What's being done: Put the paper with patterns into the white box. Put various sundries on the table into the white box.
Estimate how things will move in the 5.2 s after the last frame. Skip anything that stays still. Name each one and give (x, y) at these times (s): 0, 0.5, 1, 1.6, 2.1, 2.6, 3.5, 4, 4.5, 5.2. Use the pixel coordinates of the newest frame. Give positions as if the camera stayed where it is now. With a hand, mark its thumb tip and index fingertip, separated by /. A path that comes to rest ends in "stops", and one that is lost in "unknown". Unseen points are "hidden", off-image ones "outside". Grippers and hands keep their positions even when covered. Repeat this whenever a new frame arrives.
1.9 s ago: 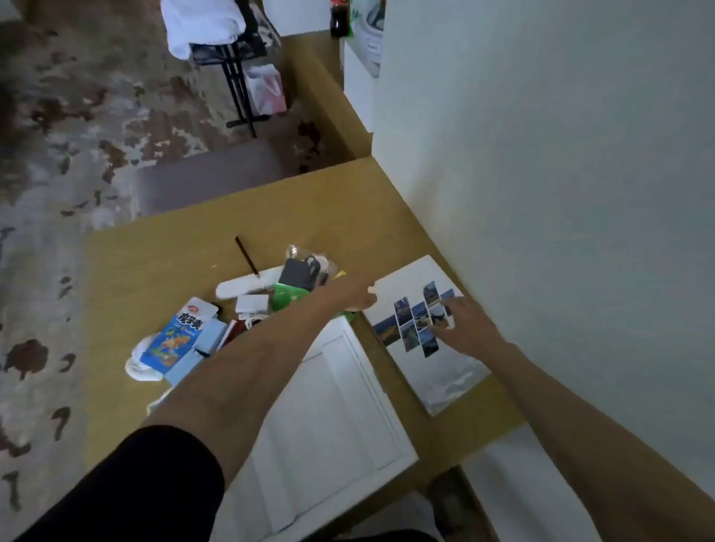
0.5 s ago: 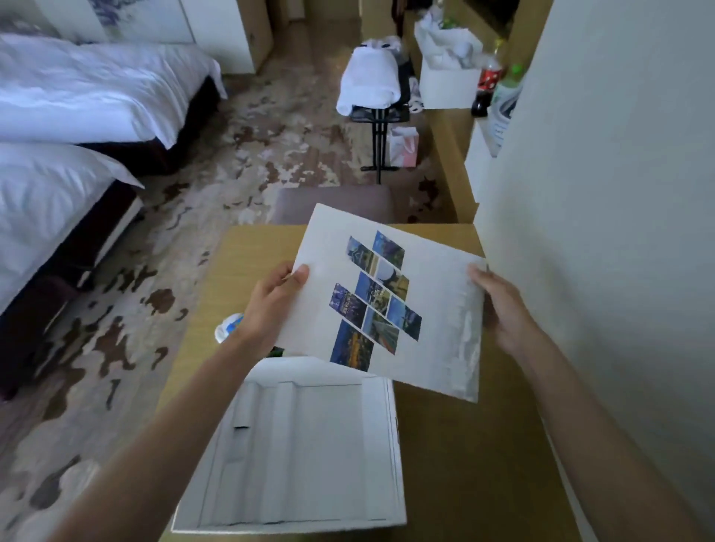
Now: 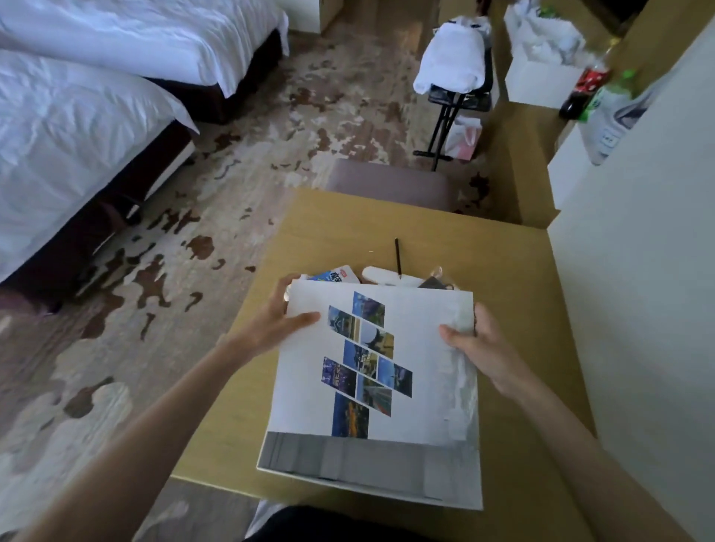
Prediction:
white paper with photo pattern: (374, 360) (373, 404) (369, 414) (368, 419) (369, 413) stops
light blue small box: (321, 309) (321, 309) (321, 309) (321, 309) (321, 309) (328, 310) (329, 358) (312, 445) (299, 457) (299, 457)
light blue small box: (345, 300) (345, 300) (345, 300) (345, 300) (345, 300) (340, 303) (375, 338) (353, 450) (340, 465) (340, 465)
left hand: (317, 316)/(304, 281) (326, 358)/(317, 321) (322, 358)/(325, 332) (347, 401)/(358, 385) (324, 290)/(333, 289) (331, 314)/(326, 299) (337, 373)/(340, 348) (313, 452)/(319, 429) (319, 411)/(322, 404) (322, 300)/(322, 305)
right hand: (435, 329)/(449, 309) (444, 383)/(445, 337) (428, 374)/(424, 356) (409, 382)/(403, 361) (409, 298)/(407, 286) (346, 305)/(341, 293) (377, 339)/(372, 317) (348, 465)/(343, 430) (353, 414)/(343, 407) (370, 303)/(364, 292)

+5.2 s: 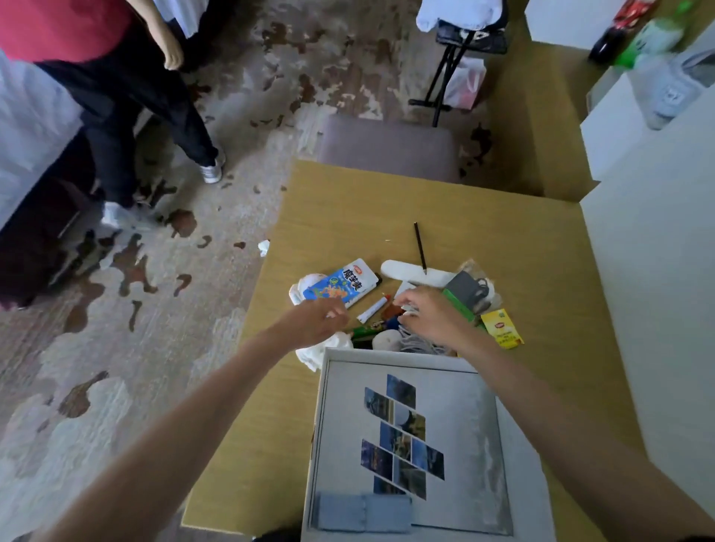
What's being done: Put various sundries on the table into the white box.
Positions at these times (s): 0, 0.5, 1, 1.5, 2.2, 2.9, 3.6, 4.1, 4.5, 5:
white charger block: (406, 293) (410, 294) (414, 276) (439, 414) (433, 515) stops
green wrapped sausage stick: (366, 331) (368, 326) (369, 321) (407, 275) (422, 423) (410, 421) (385, 478) stops
white sock: (305, 288) (305, 288) (305, 288) (305, 288) (305, 288) (305, 288) (305, 288) (312, 292) (290, 298) (320, 303)
white sock with bear face: (321, 351) (321, 351) (321, 351) (321, 351) (321, 351) (321, 351) (321, 351) (321, 351) (310, 354) (387, 305)
blue snack packet: (341, 285) (341, 285) (341, 285) (341, 285) (341, 285) (341, 285) (341, 285) (335, 291) (328, 262) (328, 262)
left hand: (346, 315)/(345, 318) (375, 322)/(380, 299) (376, 325)/(373, 300) (411, 288)/(407, 274) (423, 440)/(425, 426) (393, 415)/(389, 395) (313, 312)/(308, 289) (304, 297)/(308, 279) (270, 297)/(281, 287) (303, 311)/(307, 290)
right hand: (402, 316)/(393, 301) (400, 296)/(411, 281) (407, 277)/(420, 275) (429, 432)/(427, 404) (433, 508)/(427, 476) (428, 419)/(428, 407) (387, 308)/(383, 297) (351, 294)/(343, 275) (326, 345)/(322, 342) (398, 293)/(397, 298)

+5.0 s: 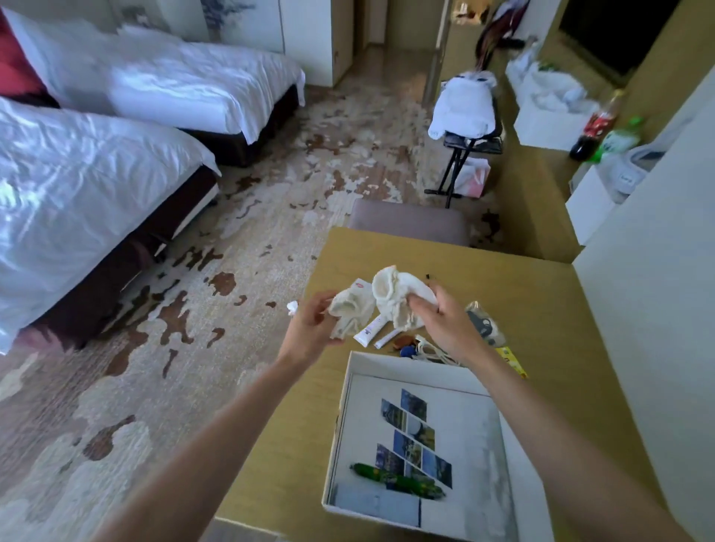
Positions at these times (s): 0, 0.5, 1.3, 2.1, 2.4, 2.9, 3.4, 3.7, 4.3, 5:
white sock: (351, 307) (404, 380) (394, 406) (411, 377) (410, 389) (367, 395) (372, 398) (385, 397) stops
white sock with bear face: (400, 296) (440, 380) (414, 403) (421, 379) (417, 389) (371, 396) (376, 398) (385, 397) stops
small toothpaste tube: (387, 338) (387, 338) (387, 338) (387, 338) (387, 338) (387, 338) (387, 338) (387, 338) (382, 344) (439, 313)
left hand: (338, 311)/(342, 297) (375, 384)/(411, 370) (400, 370)/(404, 371) (401, 366)/(410, 327) (395, 370)/(409, 359) (347, 398)/(337, 375) (344, 400)/(342, 383) (327, 356)/(337, 352) (370, 328)/(362, 317) (376, 331)/(367, 329)
right hand: (409, 294)/(408, 295) (446, 361)/(422, 358) (418, 395)/(409, 371) (416, 382)/(411, 364) (412, 392)/(406, 381) (371, 397)/(388, 389) (401, 403)/(382, 391) (402, 341)/(393, 338) (386, 336)/(385, 333) (438, 311)/(437, 316)

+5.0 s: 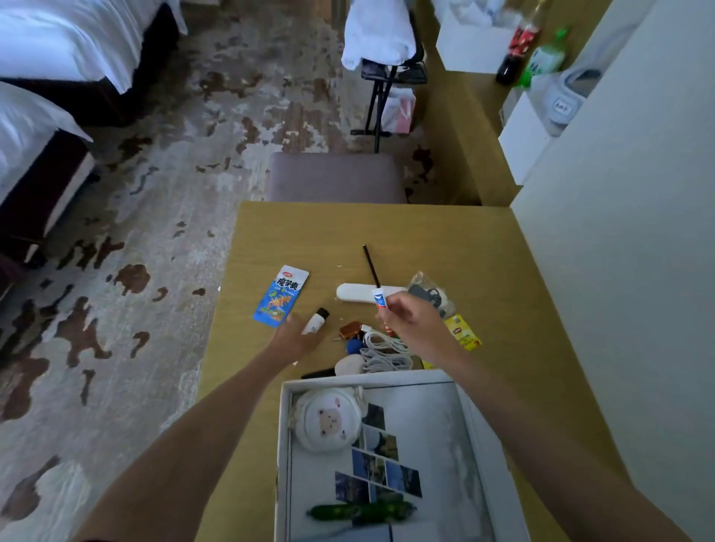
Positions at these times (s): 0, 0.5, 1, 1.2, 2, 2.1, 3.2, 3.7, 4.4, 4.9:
blue snack packet: (281, 295) (281, 295) (281, 295) (281, 295) (281, 295) (284, 295) (297, 308) (333, 414) (457, 489) (457, 489)
white tube with black cap: (314, 324) (388, 388) (372, 477) (361, 476) stops
small toothpaste tube: (382, 305) (440, 385) (391, 440) (366, 439) stops
keys with brown and blue fobs: (353, 336) (353, 336) (353, 336) (353, 336) (353, 336) (347, 333) (380, 368) (380, 482) (380, 491) (380, 491)
left hand: (314, 332)/(303, 330) (387, 411)/(386, 380) (365, 472)/(370, 451) (313, 434)/(319, 422) (267, 341)/(265, 326) (274, 331)/(263, 314) (303, 311)/(303, 303) (339, 419)/(334, 412) (410, 453)/(414, 432) (378, 347)/(386, 346)
right hand: (381, 309)/(379, 313) (446, 399)/(451, 400) (413, 456)/(401, 447) (390, 446)/(371, 442) (342, 335)/(345, 317) (344, 343)/(348, 323) (393, 327)/(378, 330) (382, 476)/(373, 459) (467, 430)/(444, 415) (456, 356)/(449, 357)

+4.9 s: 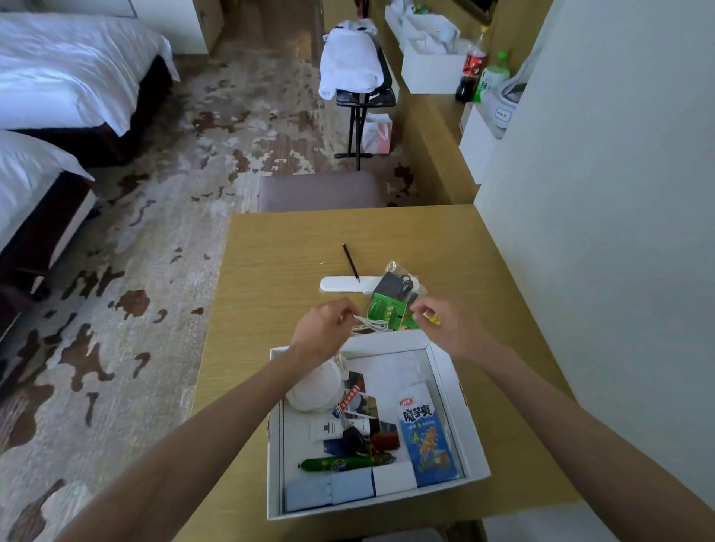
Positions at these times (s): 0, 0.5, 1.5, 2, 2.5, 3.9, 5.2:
coiled white cable: (371, 324) (372, 320) (370, 290) (393, 341) (398, 364) (398, 377) (398, 377)
bunch of green and yellow tea packets: (388, 311) (383, 309) (426, 316) (452, 295) (450, 360) (432, 452) (434, 454)
green tea packet: (410, 322) (410, 322) (410, 322) (410, 322) (410, 322) (410, 322) (454, 328)
yellow tea packet: hidden (404, 324) (404, 324) (404, 324) hidden hidden (417, 331)
left hand: (349, 312)/(356, 313) (361, 315)/(362, 304) (366, 298)/(361, 289) (390, 350)/(390, 329) (395, 372)/(388, 357) (337, 357)/(343, 351) (411, 336)/(410, 306)
right hand: (416, 316)/(411, 317) (394, 306)/(391, 300) (422, 320)/(431, 310) (450, 296)/(454, 279) (454, 358)/(445, 345) (435, 432)/(420, 422) (456, 330)/(461, 319)

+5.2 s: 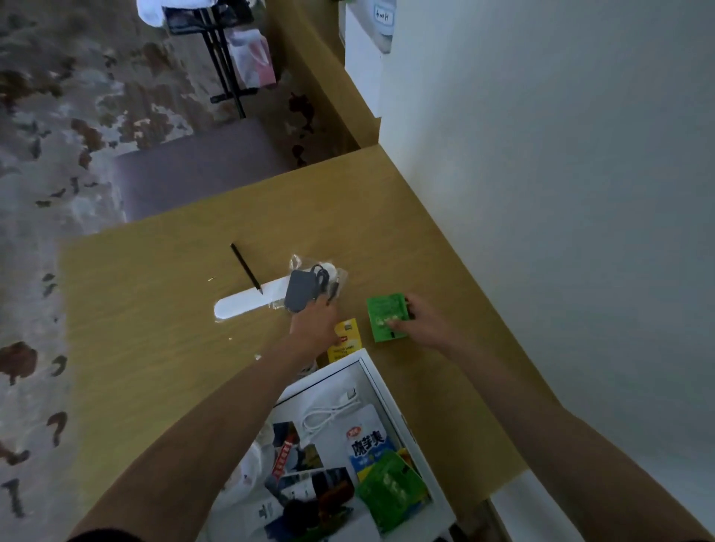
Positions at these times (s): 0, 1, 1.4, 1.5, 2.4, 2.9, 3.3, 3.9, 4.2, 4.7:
green tea packet: (388, 316) (340, 406) (381, 470) (385, 475) (396, 476) stops
yellow tea packet: (345, 339) (323, 386) (353, 469) (359, 477) hidden hidden hidden hidden hidden hidden
coiled white cable: (278, 372) (278, 372) (278, 372) (278, 372) (278, 372) (278, 372) (278, 372) (278, 372) (267, 314) (227, 355)
coiled grey-white cable: (296, 363) (296, 363) (296, 363) (296, 363) (296, 363) (296, 363) (296, 363) (291, 351) (291, 308) (273, 321)
left hand: (342, 340)/(333, 302) (311, 397)/(319, 380) (353, 464)/(357, 454) (356, 466)/(360, 454) (361, 466)/(363, 464) (273, 374)/(294, 369) (253, 369)/(258, 349) (247, 380)/(247, 360) (263, 325)/(261, 316) (207, 333)/(222, 328)
right hand: (390, 323)/(392, 305) (341, 403)/(330, 369) (383, 459)/(377, 442) (392, 460)/(384, 443) (400, 447)/(388, 438) (358, 375)/(349, 368) (309, 355)/(293, 340) (293, 371)/(296, 361) (280, 321)/(288, 317) (259, 338)/(269, 328)

